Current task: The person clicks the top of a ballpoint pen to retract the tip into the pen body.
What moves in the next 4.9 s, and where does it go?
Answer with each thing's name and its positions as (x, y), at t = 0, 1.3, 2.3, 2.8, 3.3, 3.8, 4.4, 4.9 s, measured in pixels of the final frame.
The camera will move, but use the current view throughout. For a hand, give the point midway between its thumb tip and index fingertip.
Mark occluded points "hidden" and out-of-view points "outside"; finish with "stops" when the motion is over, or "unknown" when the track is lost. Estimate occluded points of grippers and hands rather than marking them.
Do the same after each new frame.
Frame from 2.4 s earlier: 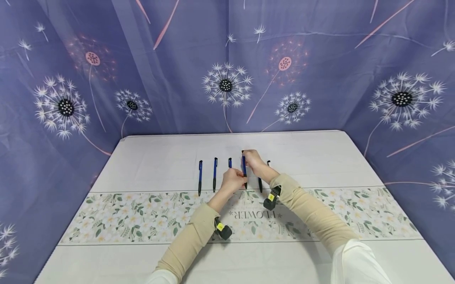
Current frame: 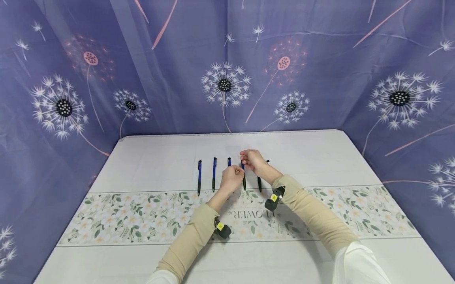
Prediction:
left hand: (246, 172) (249, 171) (258, 179) (261, 178) (262, 178) (261, 182) stops
right hand: (245, 153) (250, 153) (256, 157) (259, 159) stops

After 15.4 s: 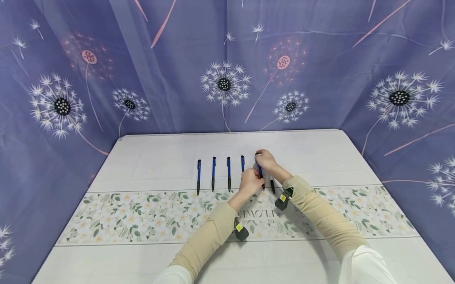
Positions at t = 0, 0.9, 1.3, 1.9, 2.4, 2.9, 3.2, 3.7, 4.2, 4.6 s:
left hand: (264, 179) (263, 180) (263, 180) (263, 178) (261, 173) (261, 172) (263, 170) (265, 169) (270, 171) (272, 174)
right hand: (260, 153) (260, 160) (258, 158) (260, 153) (259, 154) (257, 156) (259, 151) (262, 150) (266, 152) (270, 156)

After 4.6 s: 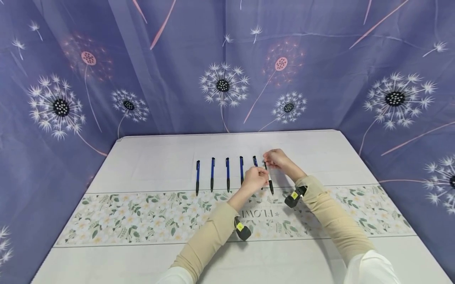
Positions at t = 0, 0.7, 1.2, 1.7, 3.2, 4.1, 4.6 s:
white and black ballpoint pen: (269, 177) (269, 177) (269, 176) (270, 175) (274, 172) stops
left hand: (270, 174) (273, 181) (275, 183) (275, 180) (277, 180) (279, 177) (280, 176)

